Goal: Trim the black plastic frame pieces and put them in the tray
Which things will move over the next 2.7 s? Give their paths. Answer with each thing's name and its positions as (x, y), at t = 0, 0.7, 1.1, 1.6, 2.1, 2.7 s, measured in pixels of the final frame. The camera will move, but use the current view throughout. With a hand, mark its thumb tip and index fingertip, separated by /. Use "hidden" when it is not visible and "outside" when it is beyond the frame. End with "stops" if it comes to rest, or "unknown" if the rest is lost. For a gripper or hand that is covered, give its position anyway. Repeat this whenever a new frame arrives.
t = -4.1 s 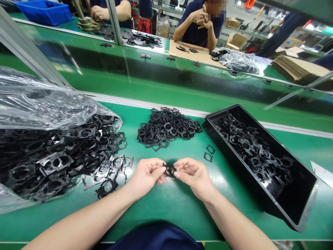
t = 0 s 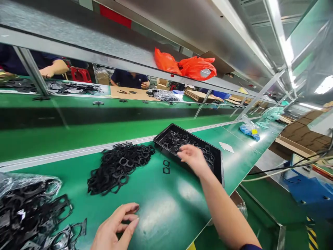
small black oval-hole insert: (166, 163) (166, 164) (170, 167) (167, 168) (139, 203) (136, 208)
left hand: (140, 216)/(140, 208) outside/(120, 241) (58, 238)/(63, 227) (63, 238)/(67, 225) (42, 233)/(47, 236) (70, 222)/(72, 227)
right hand: (177, 153)/(180, 151) (167, 169)/(164, 171) (164, 169)/(165, 168) (157, 172)/(165, 173) (124, 216)/(138, 210) (125, 215)/(129, 214)

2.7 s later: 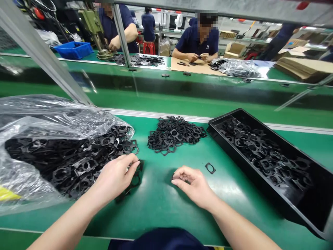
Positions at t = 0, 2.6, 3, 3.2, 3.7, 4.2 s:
small black oval-hole insert: (181, 180) hidden (178, 173) (175, 171) stops
black plastic frame piece: (138, 167) hidden (174, 176) stops

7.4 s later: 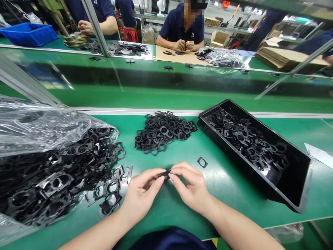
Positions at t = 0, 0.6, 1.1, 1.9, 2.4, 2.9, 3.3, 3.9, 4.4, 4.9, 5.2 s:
small black oval-hole insert: (166, 174) (168, 167) (164, 172) (164, 176) (164, 179) (165, 182) (165, 177) stops
black plastic frame piece: (166, 175) (168, 172) (164, 174) (164, 176) (164, 179) (165, 182) (165, 177) stops
left hand: (163, 180)/(166, 173) (162, 182)/(169, 172) (161, 175)/(164, 172) (165, 174)/(165, 173) (162, 178)/(164, 179) (162, 181)/(165, 185) (164, 176)/(162, 178) (168, 175)/(164, 180) (166, 175)/(161, 182) (166, 174)/(162, 177) (164, 176)/(160, 180)
right hand: (173, 176)/(169, 177) (169, 173)/(167, 175) (168, 175)/(167, 175) (171, 178)/(167, 173) (168, 178)/(168, 180) (169, 182)/(169, 185) (169, 179)/(168, 180) (169, 177)/(168, 179) (168, 179)/(167, 179) (169, 177)/(169, 176) (171, 179)/(169, 178)

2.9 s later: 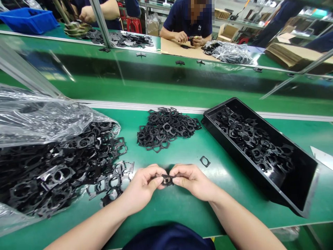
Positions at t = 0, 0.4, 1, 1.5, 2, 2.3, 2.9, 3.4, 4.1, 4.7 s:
small black oval-hole insert: (168, 180) (168, 175) (168, 174) (167, 176) (168, 174) (168, 176) (169, 172) (168, 175) (168, 170) (168, 169)
black plastic frame piece: (168, 180) (168, 175) (168, 174) (167, 176) (168, 174) (168, 176) (169, 172) (168, 175) (168, 170) (168, 169)
left hand: (164, 179)/(168, 183) (166, 174)/(165, 175) (171, 174)/(166, 177) (169, 174)/(163, 179) (169, 173)/(164, 175) (167, 174)/(162, 177) (168, 173)/(166, 177) (167, 174)/(165, 176) (163, 171)/(165, 175) (166, 172)/(166, 172)
right hand: (172, 180)/(171, 183) (172, 177)/(171, 178) (171, 176)/(171, 177) (171, 178)/(169, 177) (172, 175)/(171, 174) (174, 178)/(172, 176) (177, 171)/(174, 168) (174, 175)/(170, 174) (171, 173)/(169, 174) (170, 174)/(170, 171)

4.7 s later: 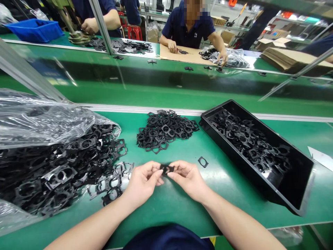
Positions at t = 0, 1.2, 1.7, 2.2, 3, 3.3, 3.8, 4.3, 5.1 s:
small black oval-hole insert: (203, 162) (202, 159) (193, 167) (179, 181) (166, 172) stops
black plastic frame piece: hidden hidden (108, 153) (164, 175) stops
left hand: (165, 172)/(165, 172) (123, 167)/(125, 162) (114, 155)/(115, 146) (169, 174)/(163, 167) (164, 173)/(168, 166) (162, 176)/(168, 166) (165, 181)/(170, 166) (160, 175)/(167, 168) (161, 179)/(169, 169)
right hand: (168, 173)/(169, 171) (200, 163)/(202, 162) unknown

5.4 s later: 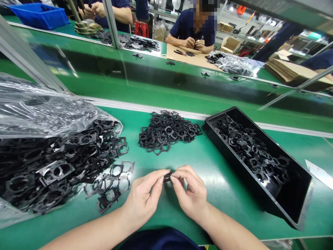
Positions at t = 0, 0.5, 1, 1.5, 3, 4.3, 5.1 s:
small black oval-hole insert: (168, 176) (168, 177) (164, 171) (167, 173) (166, 172) (165, 177) (165, 181)
black plastic frame piece: (167, 178) (167, 178) (163, 171) (167, 173) (166, 172) (165, 177) (165, 181)
left hand: (162, 181)/(170, 172) (162, 181)/(172, 173) (158, 169)/(164, 166) (159, 174)/(167, 170) (161, 175)/(166, 171) (165, 177)/(164, 177) (169, 177)/(165, 182)
right hand: (175, 178)/(172, 180) (174, 177)/(170, 174) (167, 177)/(169, 174) (172, 178)/(170, 177) (170, 176)/(169, 179) (171, 181)/(168, 174) (170, 182)/(170, 183)

